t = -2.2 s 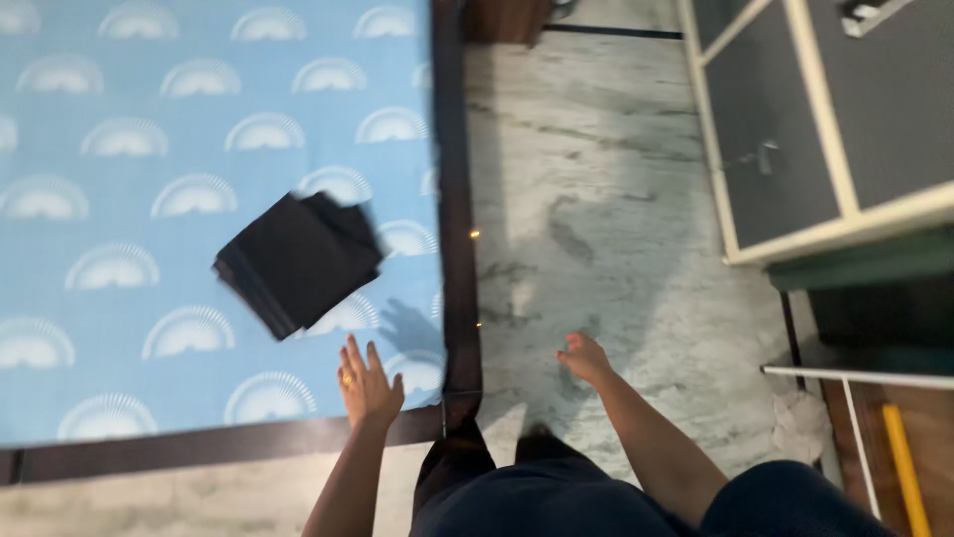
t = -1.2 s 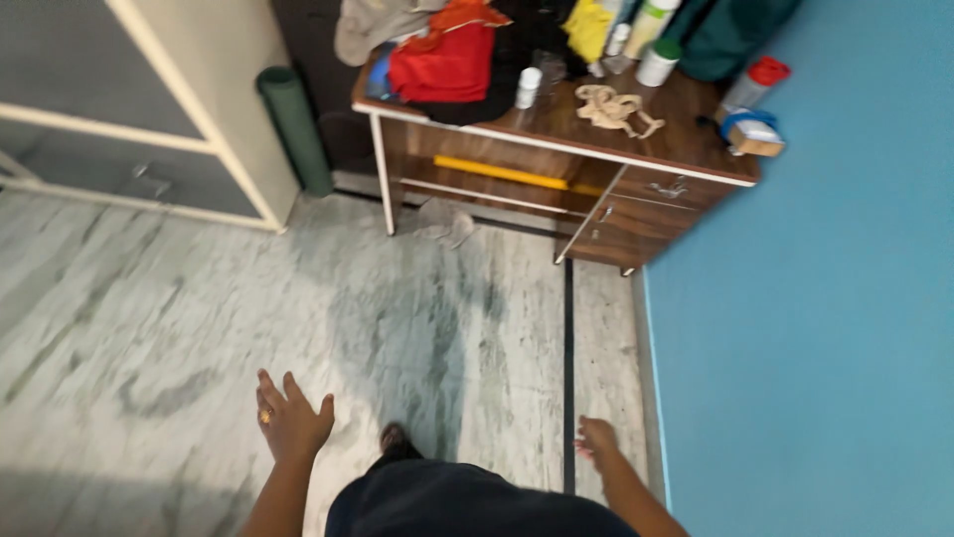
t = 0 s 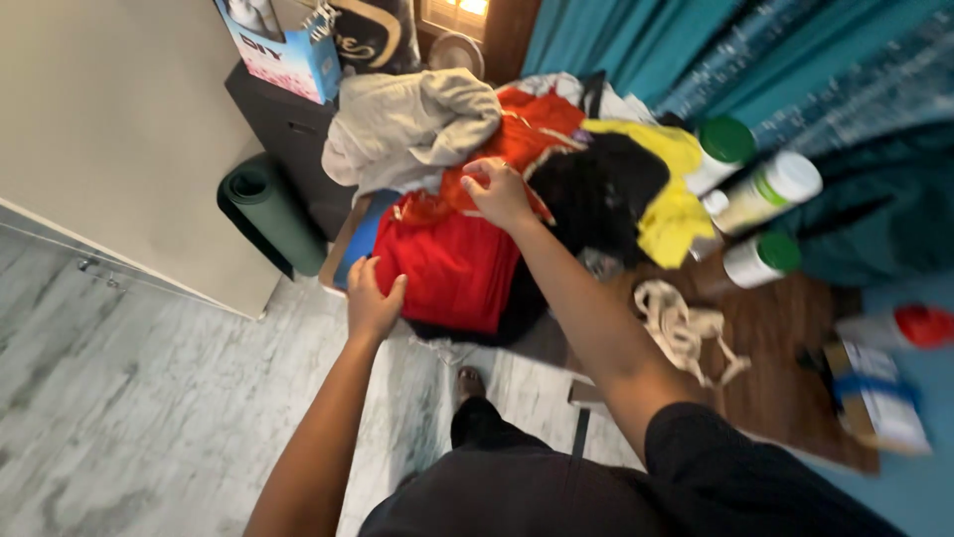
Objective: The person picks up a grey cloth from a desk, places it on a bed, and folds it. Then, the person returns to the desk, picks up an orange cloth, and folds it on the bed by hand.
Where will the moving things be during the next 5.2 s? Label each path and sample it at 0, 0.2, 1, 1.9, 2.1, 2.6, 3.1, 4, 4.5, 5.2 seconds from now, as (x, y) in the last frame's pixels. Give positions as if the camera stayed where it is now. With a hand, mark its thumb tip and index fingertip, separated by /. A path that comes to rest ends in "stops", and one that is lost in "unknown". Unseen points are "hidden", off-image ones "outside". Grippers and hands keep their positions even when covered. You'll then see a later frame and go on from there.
grey towel: (410, 122) (410, 122) (384, 154) outside outside outside hidden hidden hidden outside
left hand: (403, 277)/(374, 257) (406, 255)/(385, 240) (356, 288)/(342, 281) outside outside unknown
right hand: (465, 178)/(469, 168) (481, 160)/(464, 111) (414, 134)/(406, 121) outside outside outside unknown

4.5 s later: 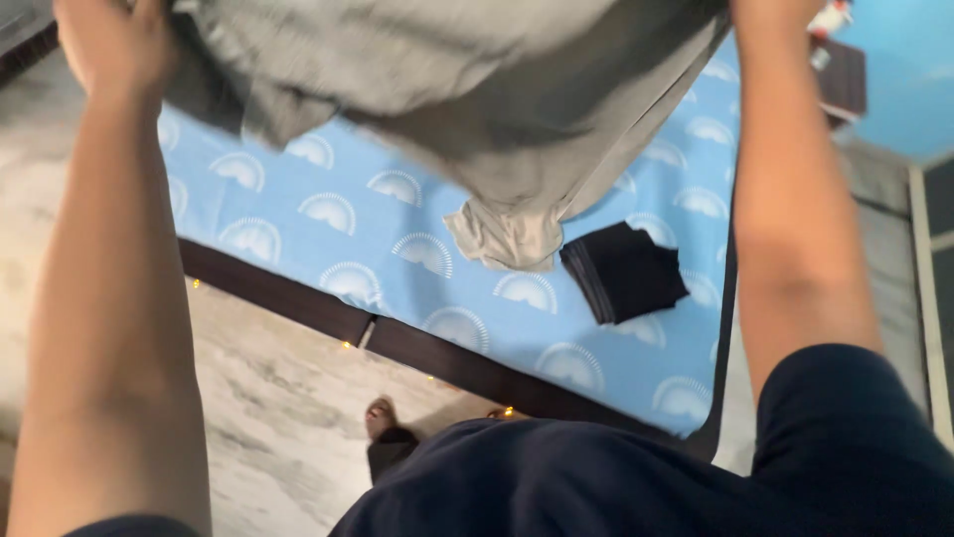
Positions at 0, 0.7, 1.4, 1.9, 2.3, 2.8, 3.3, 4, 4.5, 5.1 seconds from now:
grey towel: (470, 90) (431, 241) (420, 243) (403, 233) (404, 263) (395, 279) (413, 277) stops
left hand: outside (364, 218)/(379, 212) (163, 164)/(173, 168) (458, 177)/(459, 170) (445, 272)/(455, 270) (411, 258)/(410, 259) (421, 351)/(418, 350) (403, 236)/(428, 246) (406, 234)/(421, 249) (422, 233)/(425, 236)
right hand: (712, 58)/(717, 28) (505, 279)/(500, 268) (715, 249)/(713, 244) (475, 199)/(453, 205) (491, 242)/(494, 241) (432, 244)/(431, 270) (463, 251)/(456, 262) (435, 246)/(438, 244) (423, 241)/(430, 242) (427, 260)/(432, 244)

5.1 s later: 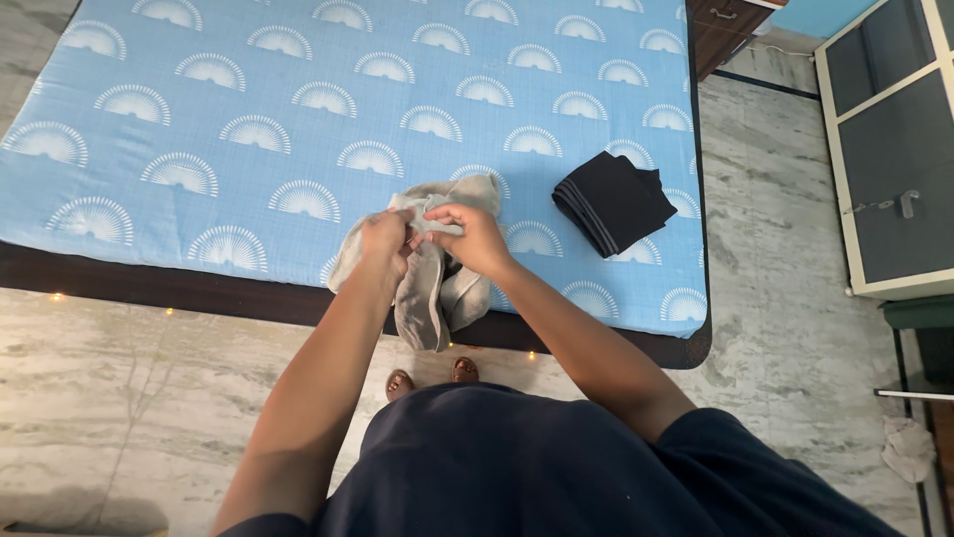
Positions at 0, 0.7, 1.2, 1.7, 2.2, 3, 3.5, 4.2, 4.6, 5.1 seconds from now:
grey towel: (425, 257) (431, 257) (433, 259) (439, 272) (440, 267) (442, 270) (429, 188) (514, 164) (485, 165) (490, 168)
left hand: (408, 207)/(411, 210) (390, 196)/(401, 219) (407, 209)/(421, 214) (458, 233)/(456, 237) (410, 204)/(415, 200) (443, 206)/(450, 190) (307, 199)/(297, 181) (258, 204)/(262, 212) (201, 135)/(200, 123) (222, 165)/(234, 166)
right hand: (429, 234)/(428, 216) (443, 223)/(436, 214) (451, 264)/(442, 255) (460, 220)/(438, 187) (460, 251)/(454, 242) (449, 197)/(444, 184) (558, 27)/(548, 22) outside (764, 35)/(764, 38) (774, 15)/(775, 17)

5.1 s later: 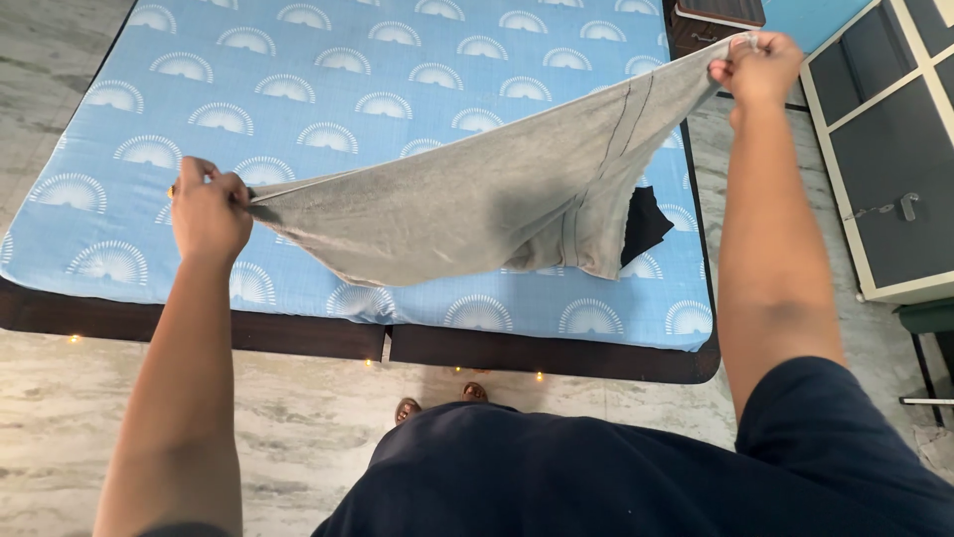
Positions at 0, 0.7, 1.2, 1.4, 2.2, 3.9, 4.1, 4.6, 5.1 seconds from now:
grey towel: (484, 194) (472, 191) (405, 177) (436, 202) (453, 298) (335, 187) (375, 185) (431, 144) outside
left hand: (233, 206)/(245, 206) (221, 202)/(202, 194) (88, 66)/(91, 66) (254, 118)/(268, 122) (455, 212)/(443, 184) outside/(214, 0) outside (265, 10)/outside outside
right hand: (739, 39)/(741, 41) (762, 35)/(764, 36) (703, 16)/(706, 19) (606, 66)/(615, 77) (462, 224)/(450, 190) (486, 293)/(484, 292) (508, 288)/(527, 287) (557, 43)/(551, 23) outside

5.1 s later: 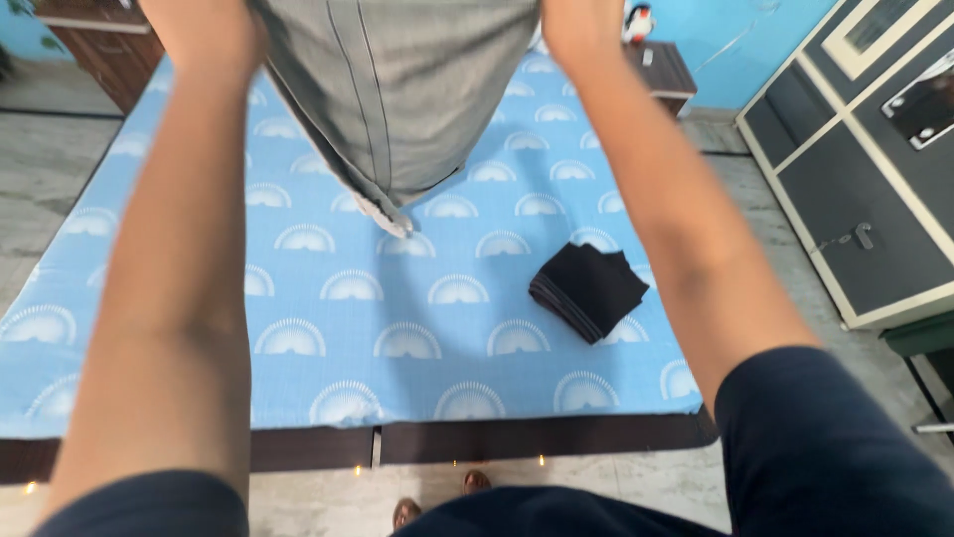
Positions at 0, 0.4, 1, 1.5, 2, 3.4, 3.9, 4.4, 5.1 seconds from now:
grey towel: (400, 92) (420, 221) (439, 318) (455, 330) (439, 276) (465, 301) (473, 326) (473, 320) (520, 347)
left hand: (241, 58)/(241, 53) (330, 265)/(342, 255) (360, 432)/(370, 420) (381, 450)/(388, 439) (366, 272)/(362, 269) (425, 355)/(420, 360) (422, 320)/(418, 317) (417, 316)/(383, 331) (475, 342)/(458, 356)
right hand: (553, 17)/(551, 12) (531, 219)/(528, 218) (551, 396)/(547, 394) (561, 404)/(550, 405) (514, 243)/(513, 244) (529, 342)/(523, 344) (519, 299)/(517, 297) (513, 297)/(541, 275) (573, 333)/(579, 330)

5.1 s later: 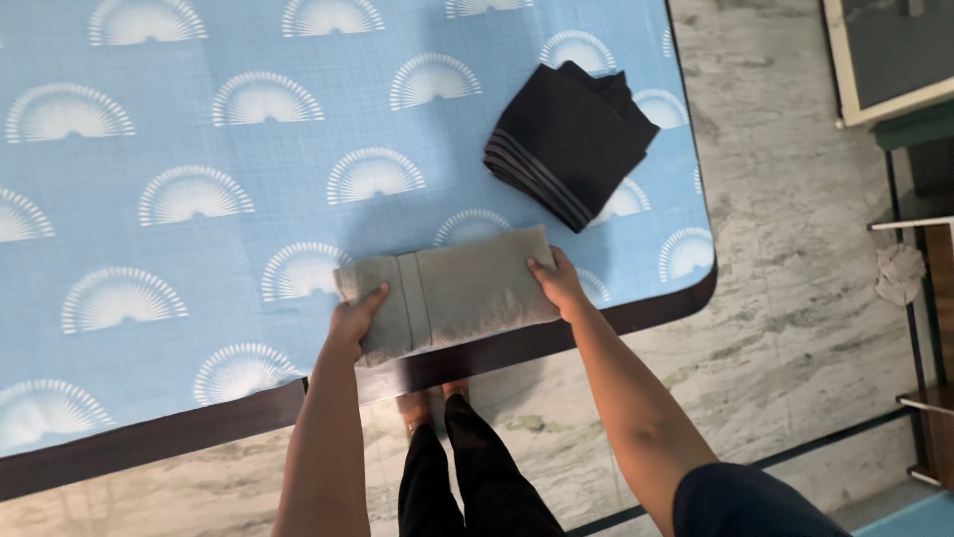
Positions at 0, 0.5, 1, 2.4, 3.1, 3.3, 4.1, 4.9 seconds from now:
grey towel: (450, 295) (453, 287) (417, 294) hidden hidden hidden hidden hidden
left hand: (385, 286)/(368, 297) (402, 333)/(375, 288) (489, 360)/(498, 301) outside outside outside outside outside
right hand: (529, 259)/(538, 249) (539, 339)/(555, 301) outside outside outside outside outside outside

